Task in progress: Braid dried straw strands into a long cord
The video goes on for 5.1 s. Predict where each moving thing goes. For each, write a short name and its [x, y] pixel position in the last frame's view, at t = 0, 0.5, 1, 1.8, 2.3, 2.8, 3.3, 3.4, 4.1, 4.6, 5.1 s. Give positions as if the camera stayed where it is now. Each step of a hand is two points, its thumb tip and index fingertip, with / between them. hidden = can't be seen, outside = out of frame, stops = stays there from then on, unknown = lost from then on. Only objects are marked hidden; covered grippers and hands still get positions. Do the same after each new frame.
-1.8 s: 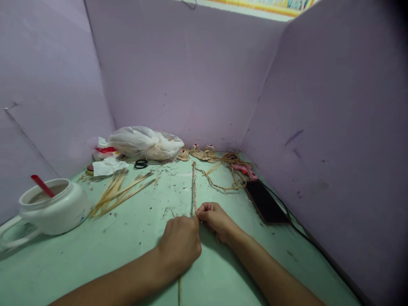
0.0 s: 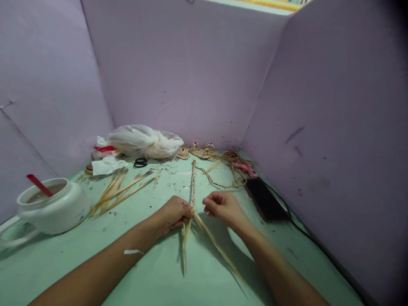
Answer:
left hand: [194, 216]/[189, 217] [194, 218]/[194, 221] [191, 220]/[190, 223] [197, 214]/[194, 225] [193, 219]/[189, 223] [193, 221]/[189, 222] [196, 220]/[193, 221] [197, 220]/[194, 221] [194, 220]/[191, 230] [193, 204]/[192, 215] [191, 221]/[191, 224]
right hand: [203, 203]/[205, 209] [196, 222]/[193, 220] [197, 217]/[198, 218] [196, 217]/[197, 218] [197, 217]/[197, 221] [198, 220]/[200, 228] [198, 218]/[203, 228] [205, 202]/[206, 211] [197, 220]/[198, 219] [194, 217]/[198, 218] [202, 220]/[198, 222]

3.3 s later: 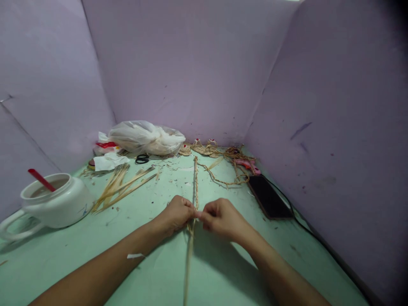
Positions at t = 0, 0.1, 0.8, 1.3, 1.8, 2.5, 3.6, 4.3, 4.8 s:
braided straw cord: [196, 190] [196, 190] [195, 190] [195, 190] [196, 190] [197, 192] [206, 188] [207, 185] [210, 187]
left hand: [198, 216]/[195, 217] [199, 215]/[196, 217] [196, 216]/[193, 225] [195, 200]/[194, 211] [193, 217]/[193, 220] [197, 219]/[195, 222] [200, 213]/[196, 218] [198, 212]/[187, 211] unknown
right hand: [200, 213]/[204, 224] [207, 199]/[208, 207] [199, 216]/[200, 215] [196, 213]/[200, 214] [204, 216]/[200, 218] [203, 228]/[202, 235] [198, 160]/[199, 161] [195, 159]/[199, 163] [196, 149]/[198, 153]

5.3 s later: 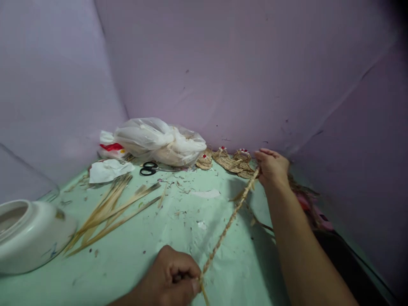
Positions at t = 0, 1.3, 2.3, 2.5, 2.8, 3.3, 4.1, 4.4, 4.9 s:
braided straw cord: [229, 224] [223, 202] [194, 194] [199, 188] [205, 192] [212, 193] [207, 195] [210, 192] [218, 189]
left hand: [200, 283]/[190, 298] [161, 227]/[158, 229] [166, 218]/[164, 221] [182, 224]/[179, 230] [201, 208]/[203, 213] [194, 198]/[196, 200] [200, 188]/[204, 193] [204, 187]/[207, 192] [209, 190]/[212, 193]
right hand: [255, 153]/[259, 151] [312, 165]/[314, 160] [215, 195]/[217, 192] [211, 184]/[214, 187] [209, 186]/[210, 205] [219, 186]/[218, 190] [204, 199]/[210, 205] [215, 195]/[217, 196] [220, 177]/[222, 178]

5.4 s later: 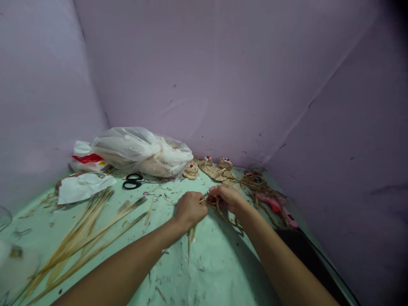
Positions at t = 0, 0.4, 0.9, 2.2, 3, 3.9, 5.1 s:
braided straw cord: [210, 201] [212, 204] [208, 204] [208, 192] stops
left hand: [200, 203]/[202, 207] [202, 207]/[203, 207] [204, 209]/[204, 205] [202, 192]/[201, 189] [200, 194]/[199, 195] [202, 193]/[199, 192] [206, 194]/[199, 192]
right hand: [211, 194]/[211, 192] [211, 201]/[209, 194] [211, 202]/[205, 200] [209, 195]/[203, 190] [211, 198]/[205, 190] [226, 197]/[220, 195] [207, 193]/[208, 192]

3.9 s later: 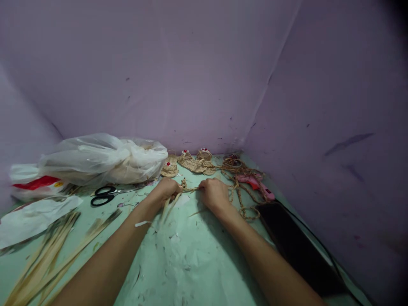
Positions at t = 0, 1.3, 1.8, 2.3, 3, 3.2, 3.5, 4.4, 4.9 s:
right hand: [207, 189]/[201, 187] [186, 189]/[186, 188] [185, 189]/[186, 190] [188, 190]/[187, 193] [190, 192]/[189, 194] [192, 191]/[191, 192] [189, 193]/[190, 195] [186, 191]/[187, 192] [187, 193]/[184, 192]

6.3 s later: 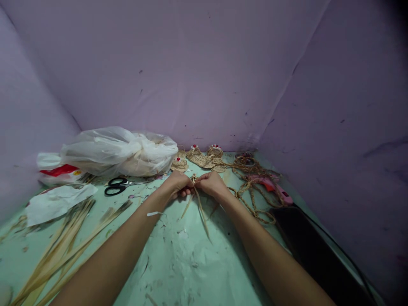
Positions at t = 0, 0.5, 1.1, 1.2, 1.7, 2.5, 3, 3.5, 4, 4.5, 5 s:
dried straw strand: hidden hidden hidden hidden hidden [100, 244] [195, 229] [206, 226] [210, 226] [220, 216] [218, 218]
left hand: [193, 187]/[193, 188] [191, 188]/[192, 186] [193, 184]/[191, 186] [194, 184]/[191, 186] [192, 189]/[192, 191] [115, 224]/[119, 223] [191, 185]/[187, 190] [192, 189]/[192, 185] [195, 189]/[194, 187] stops

